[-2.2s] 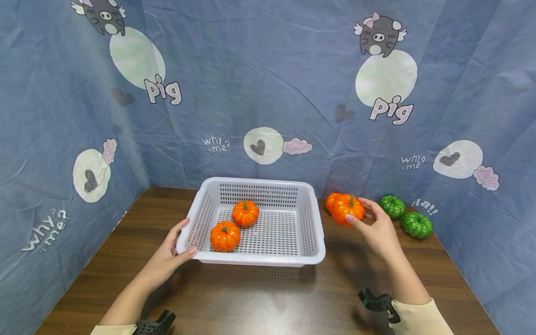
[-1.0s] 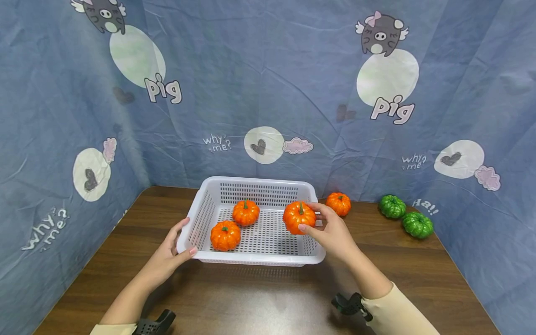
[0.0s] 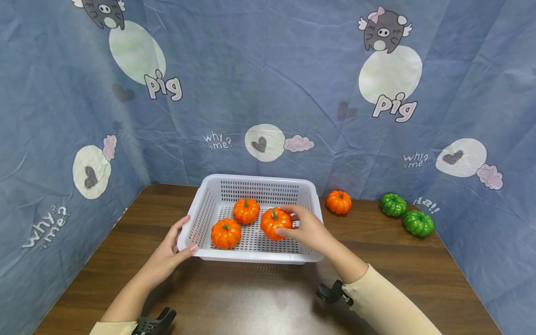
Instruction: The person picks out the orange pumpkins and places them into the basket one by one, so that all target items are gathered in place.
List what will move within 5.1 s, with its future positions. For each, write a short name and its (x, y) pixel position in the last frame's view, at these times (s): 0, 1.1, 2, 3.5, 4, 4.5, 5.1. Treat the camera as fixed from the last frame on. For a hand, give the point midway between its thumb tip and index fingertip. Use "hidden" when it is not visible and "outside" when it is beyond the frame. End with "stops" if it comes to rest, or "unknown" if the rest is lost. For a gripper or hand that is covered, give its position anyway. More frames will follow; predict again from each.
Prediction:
orange toy pumpkin: (276, 224) (273, 232) stops
right hand: (270, 219) (264, 226) (266, 230) (282, 216) (301, 213) (321, 211) (332, 205)

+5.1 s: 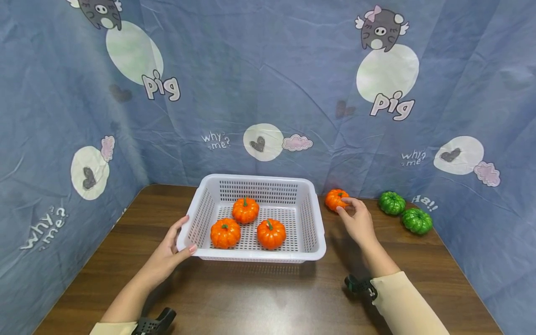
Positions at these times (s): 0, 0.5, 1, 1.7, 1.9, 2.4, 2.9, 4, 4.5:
orange toy pumpkin: (338, 200) (338, 200) (338, 200) (337, 201) (338, 201) (337, 201) (341, 201) (346, 207) (347, 205)

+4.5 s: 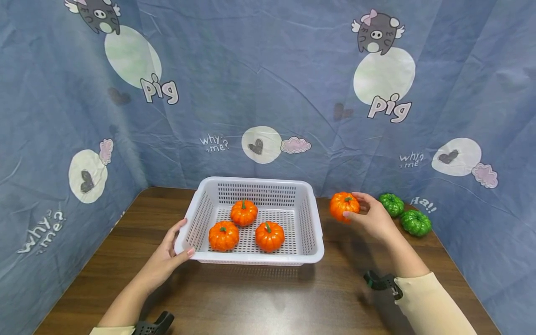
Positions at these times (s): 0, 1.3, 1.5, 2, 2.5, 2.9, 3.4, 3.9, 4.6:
orange toy pumpkin: (344, 207) (301, 193) (294, 194) (283, 196) (278, 202) (276, 206) (275, 210) stops
right hand: (338, 202) (295, 189) (288, 189) (277, 191) (270, 197) (269, 200) (268, 205) stops

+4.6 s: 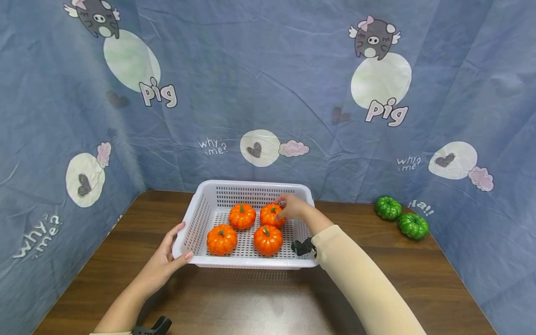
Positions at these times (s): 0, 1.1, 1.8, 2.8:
right hand: (267, 211) (277, 202) (294, 209) (326, 222)

